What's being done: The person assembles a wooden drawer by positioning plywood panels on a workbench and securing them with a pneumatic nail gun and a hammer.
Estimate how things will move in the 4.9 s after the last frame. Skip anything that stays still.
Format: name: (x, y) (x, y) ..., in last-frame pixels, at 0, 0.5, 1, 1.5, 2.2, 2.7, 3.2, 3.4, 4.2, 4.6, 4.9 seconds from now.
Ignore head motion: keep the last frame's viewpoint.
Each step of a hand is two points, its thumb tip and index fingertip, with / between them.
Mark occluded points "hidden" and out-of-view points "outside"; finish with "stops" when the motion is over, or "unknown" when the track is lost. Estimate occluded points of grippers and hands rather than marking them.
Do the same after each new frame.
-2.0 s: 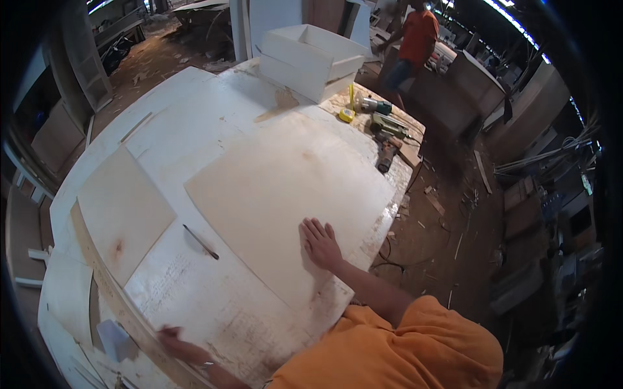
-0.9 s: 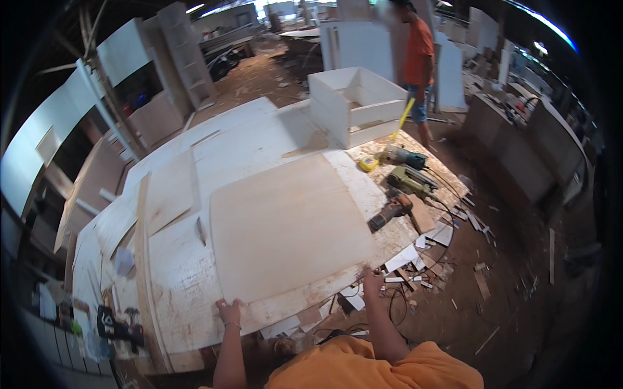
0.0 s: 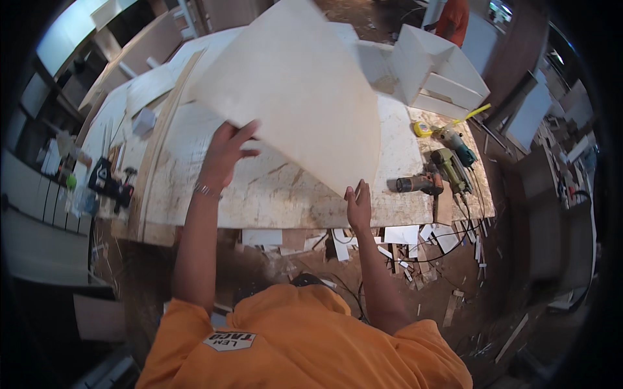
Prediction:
large plain plywood sheet: (297, 97) (260, 158) (160, 327) (230, 366) (292, 326) (255, 316) (121, 288) (98, 282) (88, 293) (85, 319) (91, 329)
left hand: (255, 123)/(254, 119) (180, 211)/(198, 182) outside outside/(200, 382) (260, 316)/(253, 311) (247, 349)/(258, 341) (179, 297)/(173, 294) (133, 277)/(125, 279) (97, 306)/(97, 301) (85, 316)/(81, 311) (80, 316)/(77, 311)
right hand: (349, 189)/(363, 181) (317, 250)/(339, 230) (257, 319)/(258, 307) (313, 332)/(308, 321) (341, 327)/(337, 321) (261, 306)/(266, 303) (134, 287)/(135, 285) (109, 286)/(107, 283) (87, 303)/(93, 297) (90, 319)/(92, 317) (89, 326)/(90, 325)

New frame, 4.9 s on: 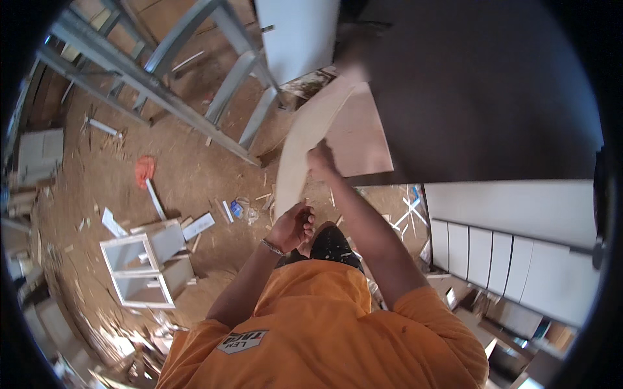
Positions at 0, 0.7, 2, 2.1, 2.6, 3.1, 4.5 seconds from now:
large plain plywood sheet: (307, 141) (337, 134) hidden hidden hidden hidden (315, 179)
left hand: (298, 202)/(306, 213) (278, 331)/(276, 327) (179, 342)/(178, 335) (160, 359)/(161, 354) (145, 388)/(145, 387) outside outside
right hand: (311, 148)/(318, 144) (354, 128)/(361, 114) (196, 280)/(195, 277) (178, 293)/(181, 289) (105, 345)/(107, 344) (107, 387)/(106, 387) unknown

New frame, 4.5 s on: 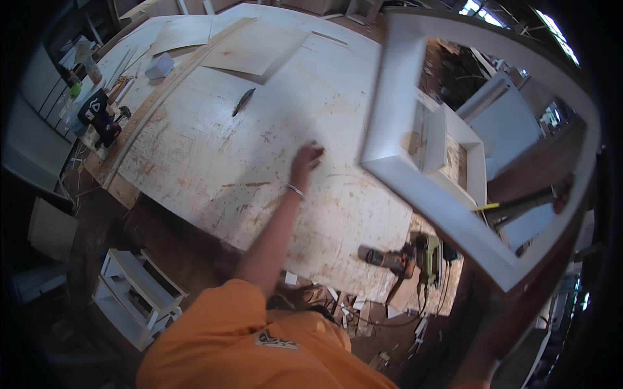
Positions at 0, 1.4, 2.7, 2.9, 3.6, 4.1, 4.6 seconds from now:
plywood panel with reddish knot: (255, 51) (255, 51) (243, 41) (242, 23) (303, 209) (304, 194) (295, 190)
white wooden drawer frame: (477, 146) (300, 195) (278, 247) stops
left hand: (309, 145)/(315, 142) (230, 168)/(220, 163) (176, 135)/(172, 125) (177, 131)/(173, 121) (212, 180)/(216, 166) (191, 170)/(194, 168) (191, 152)/(185, 139)
right hand: (581, 171)/(568, 166) (373, 202)/(378, 199) (258, 42)/(266, 46) (257, 28)/(263, 34) (270, 279)/(266, 267) (382, 257)/(388, 260) (362, 253)/(370, 260)

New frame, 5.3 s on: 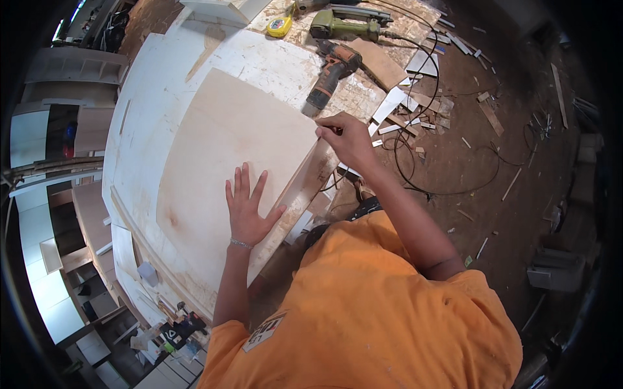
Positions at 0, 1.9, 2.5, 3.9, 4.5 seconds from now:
plywood panel with reddish knot: (234, 165) (241, 167) (238, 169) (237, 134) (225, 133)
green pneumatic nail gun: (346, 25) (346, 25) (346, 25) (343, 33) (340, 13)
left hand: (284, 208)/(267, 172) (315, 149)/(317, 123) (314, 150)/(315, 122) (313, 159)/(313, 136) (320, 151)/(316, 135)
right hand: (320, 131)/(321, 124) (322, 141)/(326, 136) (334, 137)/(333, 134) (364, 51)/(363, 32) (352, 19)/(355, 10)

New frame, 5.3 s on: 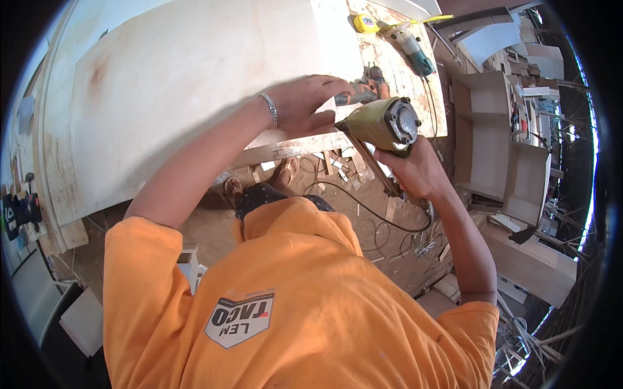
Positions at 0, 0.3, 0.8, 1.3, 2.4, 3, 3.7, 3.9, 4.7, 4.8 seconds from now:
plywood panel with reddish knot: (195, 88) (192, 87) (197, 82) (198, 83) (187, 84) (197, 78) (204, 81) (205, 78) (188, 63) (179, 53)
green pneumatic nail gun: (385, 131) (383, 128) (392, 141) (381, 129) (321, 133) (385, 153) (411, 172) (430, 155) (401, 86) (412, 86)
left hand: (330, 116)/(350, 93) (323, 102)/(344, 86) (319, 95)/(340, 81) (219, 156)/(222, 114) (203, 159)/(212, 130) (207, 156)/(213, 125) (270, 139)/(280, 116) (269, 136)/(277, 120) (249, 115)/(253, 103) (228, 105)/(230, 95)
right hand: (381, 157)/(387, 151) (381, 154)/(385, 146) (383, 164)/(386, 155) (374, 148)/(378, 150) (329, 156)/(338, 139) (375, 173)/(382, 170) (391, 185)/(389, 186) (413, 165)/(411, 169) (401, 100)/(409, 85) (396, 96)/(402, 85)

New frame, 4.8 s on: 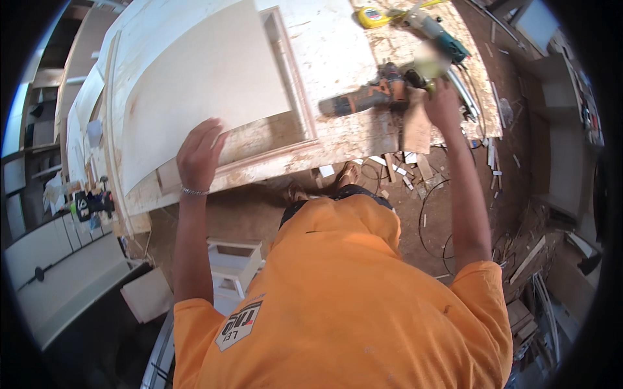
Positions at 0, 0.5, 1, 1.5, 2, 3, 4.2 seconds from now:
plywood panel with reddish knot: (204, 88) (192, 88) stops
green pneumatic nail gun: (435, 78) (434, 91) stops
claw hammer with black handle: (104, 184) (104, 184) (104, 184) (104, 184) (104, 184) (85, 209) (344, 187)
left hand: (223, 135)/(219, 128) (283, 173)/(286, 147) (313, 162)/(321, 139) (309, 178)/(303, 145) (131, 204)/(127, 202) (93, 209)/(91, 210) (209, 214)/(204, 195)
right hand: (425, 93)/(432, 79) (356, 119)/(354, 122) (360, 120)/(360, 121) (372, 120)/(371, 118) (361, 221)/(368, 219) (318, 231)/(329, 228) (301, 206)/(315, 205)

